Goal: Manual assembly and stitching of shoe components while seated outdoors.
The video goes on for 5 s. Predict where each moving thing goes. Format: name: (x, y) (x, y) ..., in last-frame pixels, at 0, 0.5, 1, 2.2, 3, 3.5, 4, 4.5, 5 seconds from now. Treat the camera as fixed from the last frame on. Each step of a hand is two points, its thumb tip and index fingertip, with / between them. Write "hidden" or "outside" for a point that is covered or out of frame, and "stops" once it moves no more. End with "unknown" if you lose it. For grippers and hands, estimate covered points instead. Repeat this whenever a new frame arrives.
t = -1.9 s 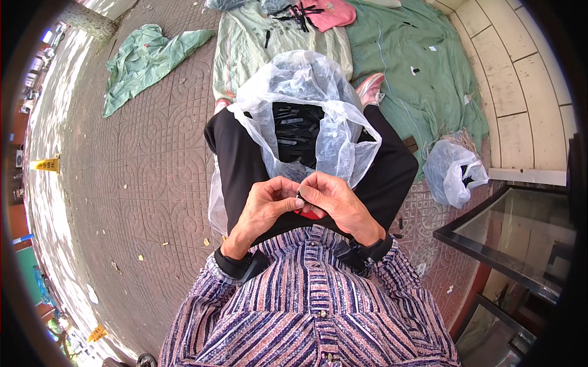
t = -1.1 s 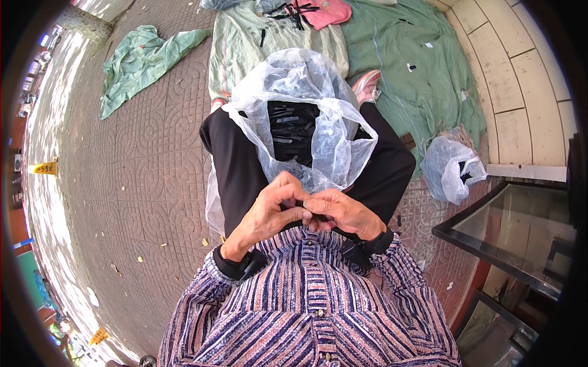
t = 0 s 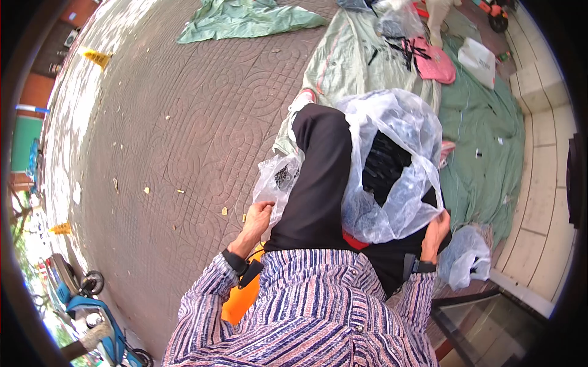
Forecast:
bunch of small metal buckles: hidden hidden hidden (285, 180) (264, 182) (342, 218) (352, 222) (352, 216) (357, 208)
short black strap: hidden hidden hidden hidden hidden hidden (383, 228) (374, 226) (373, 214)
left hand: (271, 206)/(275, 204) (287, 189)/(284, 182) (309, 178)/(304, 178) (285, 170)/(289, 172) (263, 174)/(262, 177) (362, 205)/(367, 214) (368, 217)/(374, 213) (367, 210)/(372, 207) (373, 219)/(374, 212)
right hand: (435, 211)/(441, 205) (405, 190)/(402, 185) (373, 169)/(386, 150) (379, 170)/(380, 157) (396, 183)/(392, 188) (389, 217)/(388, 209) (383, 235)/(388, 227) (377, 236)/(376, 226) (380, 231)/(377, 228)

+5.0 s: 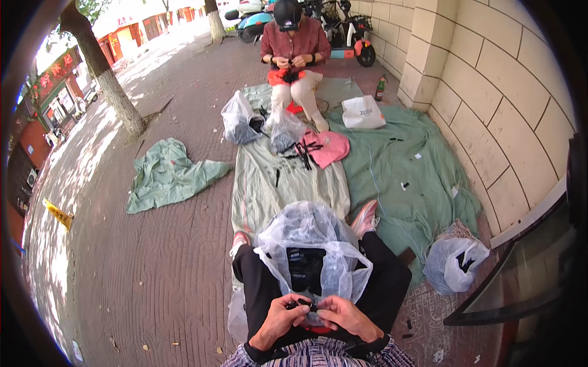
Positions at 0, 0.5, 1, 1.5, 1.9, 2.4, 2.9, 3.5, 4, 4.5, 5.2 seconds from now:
bunch of small metal buckles: (291, 306) (292, 305) (295, 304) (295, 310) (293, 306) (293, 309) (295, 312) (288, 311) (288, 310) (294, 315) (300, 319)
short black strap: (307, 304) (307, 301) (314, 295) (308, 303) (317, 302) (316, 305) (311, 308) (310, 308) (303, 308) (317, 317) (315, 310)
left hand: (307, 307)/(308, 302) (309, 305)/(305, 301) (315, 301)/(309, 297) (311, 305)/(306, 303) (308, 302)/(310, 299) (310, 306)/(312, 303) (312, 307)/(312, 306) (301, 309)/(307, 304) (306, 312)/(307, 306) (314, 318)/(314, 314) (314, 308)/(318, 315)
right hand: (320, 312)/(319, 310) (319, 297)/(323, 290) (320, 290)/(318, 299) (312, 298)/(316, 296) (318, 295)/(318, 297) (320, 296)/(319, 298) (312, 309)/(316, 305) (321, 306)/(321, 296) (312, 314)/(301, 301) (319, 309)/(322, 306) (323, 310)/(321, 321)

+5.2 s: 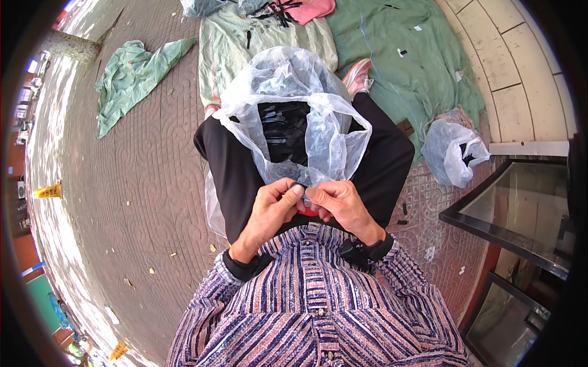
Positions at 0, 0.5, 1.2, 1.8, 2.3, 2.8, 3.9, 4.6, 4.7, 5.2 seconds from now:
bunch of small metal buckles: (283, 205) (289, 207) (263, 205) (270, 191) (266, 200) (271, 196) (273, 196) (275, 208) (274, 206) (272, 196)
short black strap: hidden hidden hidden (299, 191) (286, 197) (283, 191) (304, 179) (295, 186) stops
left hand: (299, 187)/(306, 197) (292, 188)/(308, 188) (268, 184)/(276, 174) (285, 189)/(288, 177) (290, 203)/(289, 192) (293, 193)/(289, 183) (294, 189)/(290, 186) (285, 186)/(290, 185) (286, 187)/(291, 185) (290, 189)/(296, 184)
right hand: (311, 190)/(309, 206) (388, 134)/(391, 129) (280, 131)/(280, 120) (309, 194)/(304, 191) (305, 199)/(305, 205) (286, 201)/(294, 186) (300, 176)/(312, 161) stops

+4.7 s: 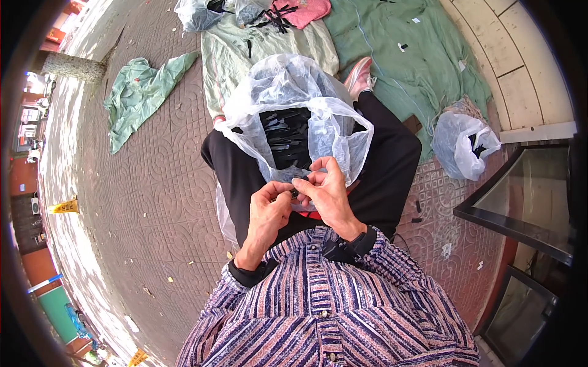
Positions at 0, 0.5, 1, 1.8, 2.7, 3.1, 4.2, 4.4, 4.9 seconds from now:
bunch of small metal buckles: (279, 210) (276, 201) (275, 202) (277, 202) (280, 201) (276, 213) (282, 201) stops
short black strap: (297, 190) (299, 190) (299, 190) (302, 192) (302, 196) (288, 195) (309, 196) stops
left hand: (290, 192)/(294, 190) (292, 193)/(299, 188) (293, 194)/(299, 189) (296, 196)/(300, 192) (300, 199)/(304, 196) (289, 194)/(300, 185) (303, 199)/(306, 192) stops
right hand: (297, 181)/(312, 168) (299, 179)/(315, 168) (304, 178)/(318, 168) (309, 179)/(321, 171) (307, 186)/(323, 174) (302, 209)/(298, 199) (313, 183)/(307, 193) (311, 183)/(306, 191) (312, 189)/(316, 178)

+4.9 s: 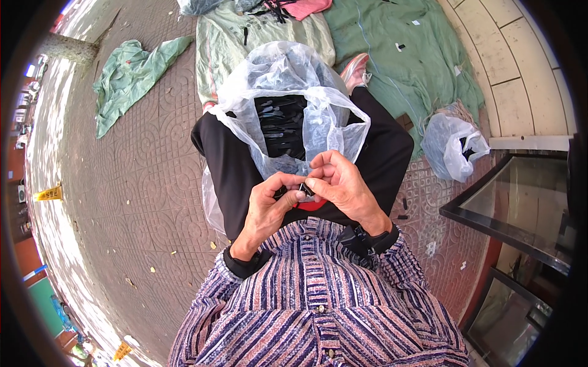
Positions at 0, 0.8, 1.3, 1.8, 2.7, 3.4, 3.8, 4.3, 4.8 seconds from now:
bunch of small metal buckles: (280, 192) (277, 189) (282, 193) (285, 200) (289, 210) (272, 210) (270, 195) (274, 197) (270, 189)
short black strap: hidden hidden hidden hidden hidden (302, 145) (300, 142) (303, 191) (299, 192)
left hand: (302, 192)/(304, 181) (302, 185)/(300, 176) (307, 191)/(306, 177) (289, 178)/(297, 173) (293, 191)/(306, 196) (276, 190)/(287, 194) (274, 178)/(286, 176) (283, 182)/(290, 179) (282, 185)/(291, 178)
right hand: (309, 179)/(313, 168) (311, 175)/(304, 177) (313, 182)/(313, 164) (311, 181)/(308, 199) (371, 142)/(373, 137) (315, 149)/(313, 142) (310, 152)/(304, 137) (317, 197)/(307, 189) (312, 197)/(301, 193)

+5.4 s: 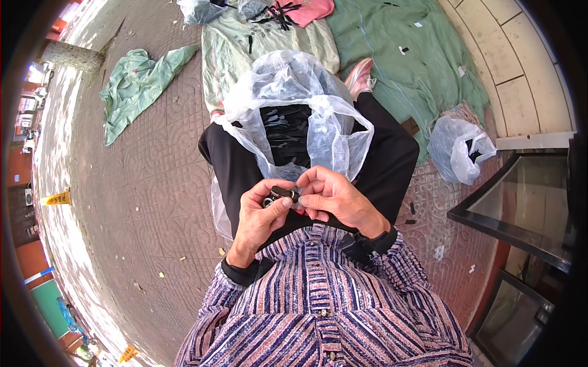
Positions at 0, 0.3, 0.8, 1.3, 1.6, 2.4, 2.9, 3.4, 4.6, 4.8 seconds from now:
bunch of small metal buckles: (268, 202) (272, 211) (276, 200) (282, 193) (274, 188) (274, 197) (274, 196) (272, 192) (277, 202) (278, 202)
short black strap: (286, 194) (287, 206) (288, 192) (303, 175) (303, 174) (298, 191) (301, 186) (301, 174) (307, 201) (308, 202)
left hand: (291, 202)/(291, 188) (297, 213)/(294, 200) (296, 194)/(290, 186) (299, 188)/(292, 181) (295, 184)/(292, 180) (291, 192)/(294, 189) (295, 189)/(295, 188) (285, 192)/(290, 178) (301, 201)/(299, 194) (304, 203)/(301, 195)
right hand: (304, 202)/(302, 190) (306, 206)/(304, 210) (290, 196)/(296, 181) (299, 172)/(304, 164) (296, 173)/(307, 162) (304, 177)/(318, 169) (299, 179)/(318, 170) (302, 200)/(300, 185) (303, 185)/(297, 192) (306, 190)/(303, 192)

